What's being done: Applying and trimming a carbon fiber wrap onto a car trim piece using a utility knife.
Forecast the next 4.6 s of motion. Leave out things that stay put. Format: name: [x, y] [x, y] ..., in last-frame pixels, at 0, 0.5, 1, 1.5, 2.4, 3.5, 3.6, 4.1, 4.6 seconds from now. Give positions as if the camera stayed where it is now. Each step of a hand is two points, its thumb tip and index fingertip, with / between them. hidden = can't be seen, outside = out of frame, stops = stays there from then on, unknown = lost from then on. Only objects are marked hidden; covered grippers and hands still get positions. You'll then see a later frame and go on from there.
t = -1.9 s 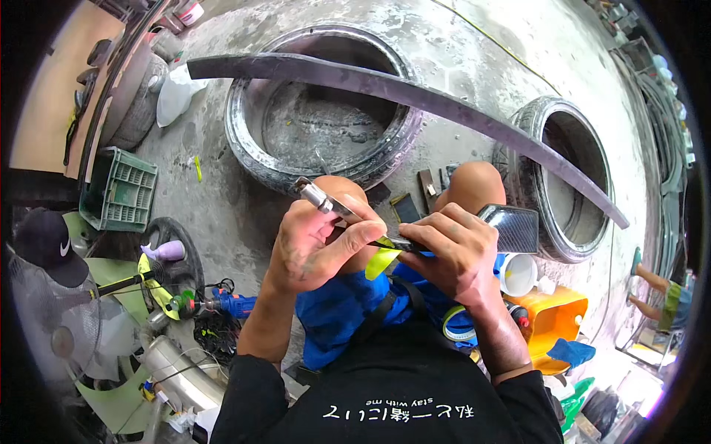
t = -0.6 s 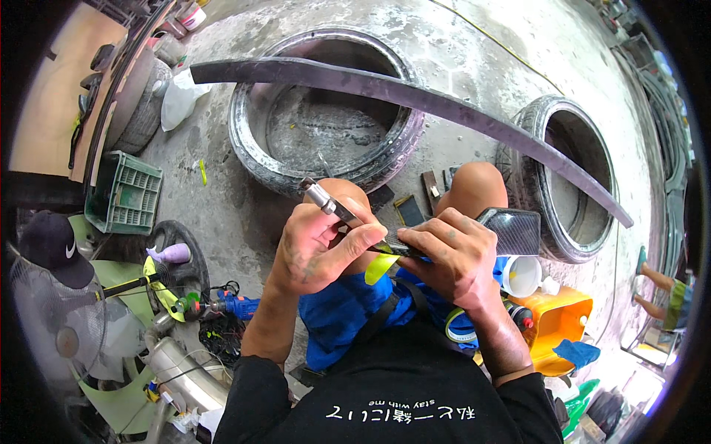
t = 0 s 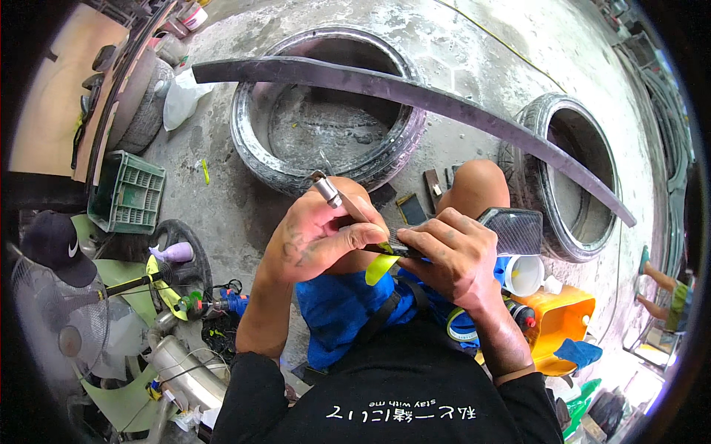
metal utility knife: [347, 205] [342, 202] [343, 203] [329, 214] [347, 201] [339, 205] [338, 204] [369, 188] [305, 249]
left hand: [381, 236]/[375, 231] [379, 231]/[374, 228] [377, 238]/[372, 238] [367, 235]/[363, 232] [378, 229]/[373, 226] [376, 232]/[370, 226] [378, 231]/[371, 228] [387, 218]/[385, 221] [363, 247]/[356, 241]

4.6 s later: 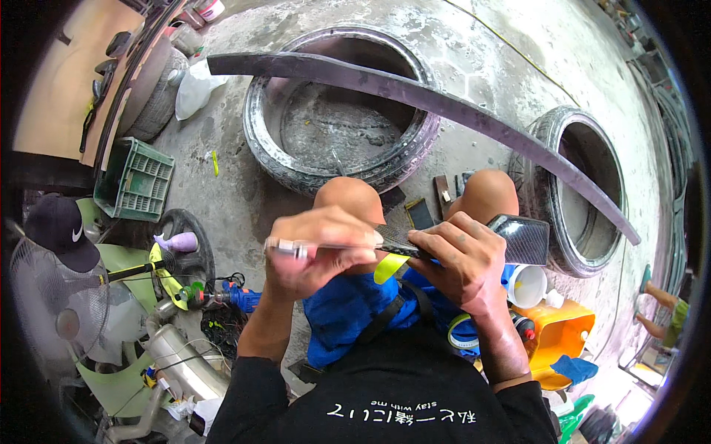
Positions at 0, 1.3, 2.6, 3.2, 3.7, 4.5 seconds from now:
metal utility knife: [317, 248] [337, 303] [339, 295] [331, 290] [328, 289] [339, 311]
left hand: [375, 250]/[368, 244] [375, 287]/[381, 269] [381, 271]/[379, 264] [378, 270]/[367, 263] [375, 273]/[369, 264] [374, 285]/[377, 269]

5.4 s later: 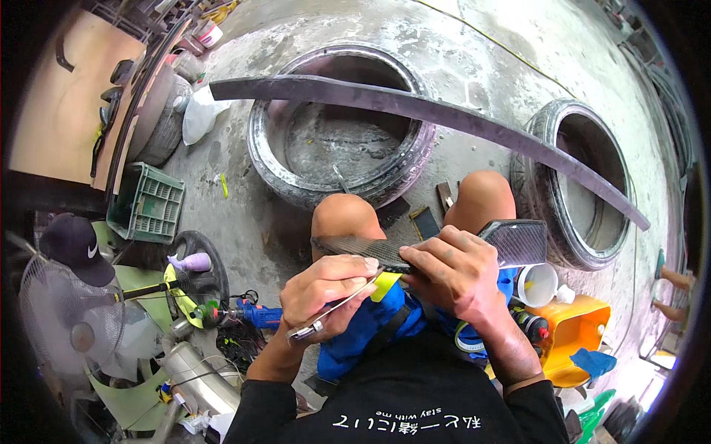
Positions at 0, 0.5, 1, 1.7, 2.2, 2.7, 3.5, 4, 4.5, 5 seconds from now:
metal utility knife: [331, 309] [331, 314] [331, 311] [331, 313] [306, 320] [269, 319] [341, 290] [339, 278] [342, 269] [340, 306]
left hand: [371, 282]/[360, 279] [375, 291]/[366, 285] [373, 290]/[368, 282] [372, 290]/[368, 281] [368, 285]/[362, 280] [304, 282]/[307, 275] [381, 263]/[372, 252] [384, 252]/[378, 244] [383, 244]/[377, 239] [386, 262]/[383, 252]
right hand: [405, 276]/[408, 250] [403, 276]/[406, 249] [403, 276]/[406, 249] [402, 277]/[407, 250] [402, 281]/[404, 253] [400, 274]/[405, 247] [397, 275]/[407, 253] [397, 272]/[407, 249] [405, 254]/[414, 251] [410, 259]/[417, 242]

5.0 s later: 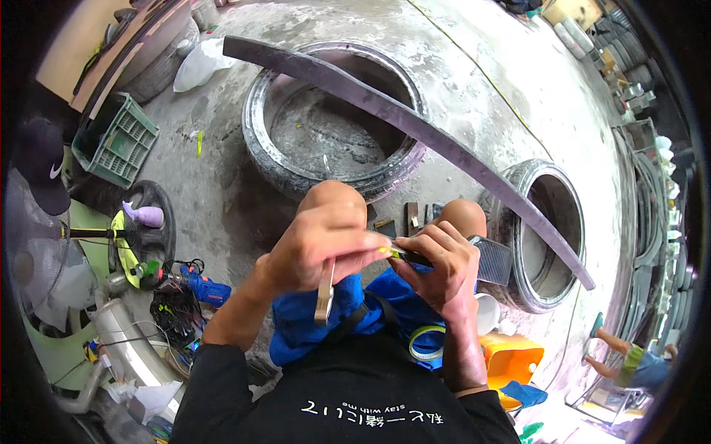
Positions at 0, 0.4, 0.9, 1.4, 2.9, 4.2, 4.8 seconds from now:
carbon fiber trim piece: [489, 261] [487, 260] [489, 261] [488, 261] [266, 170] [211, 212] [205, 206]
metal utility knife: [325, 291] [331, 329] [323, 324] [321, 323] [164, 250] hidden [197, 249]
left hand: [378, 256]/[381, 246] [363, 284]/[377, 274] [359, 278]/[374, 269] [361, 279]/[373, 271] [180, 226]/[190, 255] [208, 246]/[210, 244] [200, 248]/[210, 244]
right hand: [393, 259]/[405, 245] [393, 265]/[401, 247] [390, 269]/[400, 247] [388, 267]/[401, 247] [393, 331]/[422, 290] [424, 269]/[434, 246] [358, 177]/[369, 171]

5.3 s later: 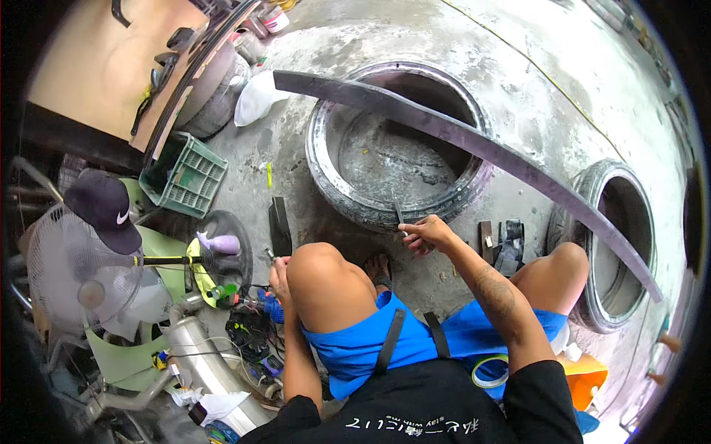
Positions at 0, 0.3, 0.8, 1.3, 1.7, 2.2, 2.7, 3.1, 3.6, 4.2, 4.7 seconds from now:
metal utility knife: [272, 258] [323, 228] [338, 211] [312, 184] [296, 176] [249, 235] [264, 374] [252, 358] [241, 339] [231, 321] [201, 296]
long curved dark spoiler: [489, 150] [489, 150] [489, 150] [489, 150] [489, 150] [489, 150] [489, 150] [489, 150] [489, 150] [499, 158] [539, 149]
yellow tape roll: [491, 372] [491, 372] [491, 372] [491, 372] [491, 372] [530, 370] [257, 386] [204, 419] [227, 443] hidden hidden
thin clear film strip: [400, 218] [384, 204] [342, 193] [316, 187] hidden hidden hidden hidden hidden hidden hidden
left hand: [276, 259]/[290, 261] [329, 229]/[333, 235] [349, 207]/[352, 212] [324, 179]/[325, 185] [306, 177]/[311, 181] [258, 234]/[270, 222] [283, 384]/[284, 368] [218, 417]/[216, 420] [218, 433]/[215, 435] [235, 316]/[245, 316] [211, 280]/[221, 281]
right hand: [398, 225]/[405, 237] [395, 225]/[397, 230] [353, 218]/[355, 224] [398, 235]/[402, 236] [495, 287]/[499, 285] [537, 357]/[542, 345] [301, 334]/[295, 319] [415, 183]/[394, 162] [569, 124]/[568, 111] [473, 156]/[482, 129] [524, 153]/[526, 129]

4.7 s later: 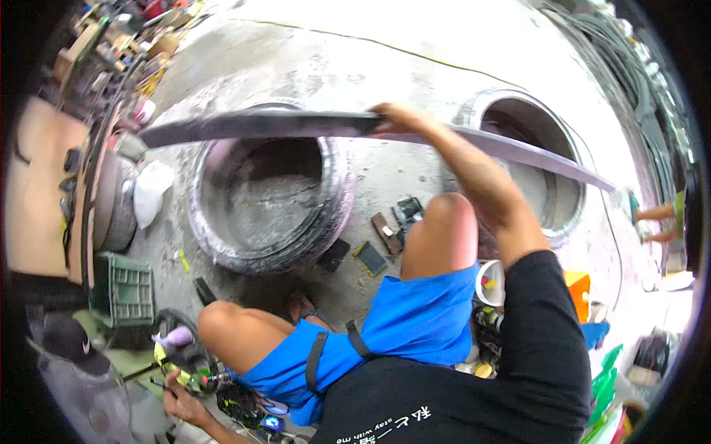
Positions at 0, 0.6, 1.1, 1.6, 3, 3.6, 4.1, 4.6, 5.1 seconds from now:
metal utility knife: [167, 387] [179, 375] [193, 353] hidden hidden hidden hidden hidden hidden
long curved dark spoiler: [389, 125] [416, 162] [444, 197] [443, 196] [421, 202] [409, 210] [391, 198] [404, 190] [403, 190]
left hand: [166, 371]/[176, 370] [169, 365]/[181, 362] [194, 352]/[194, 339] [293, 331]/[289, 315] [307, 301]/[310, 298] [303, 223]/[305, 232] [170, 276]/[170, 275] [285, 319]/[252, 321] [284, 310]/[252, 311]
right hand: [378, 137]/[373, 113] [488, 181]/[481, 159] [513, 205]/[506, 181] [525, 204]/[516, 180] [377, 224]/[372, 184] [355, 226]/[353, 207] [365, 218]/[366, 200] [378, 209]/[383, 189] [379, 210]/[383, 191]

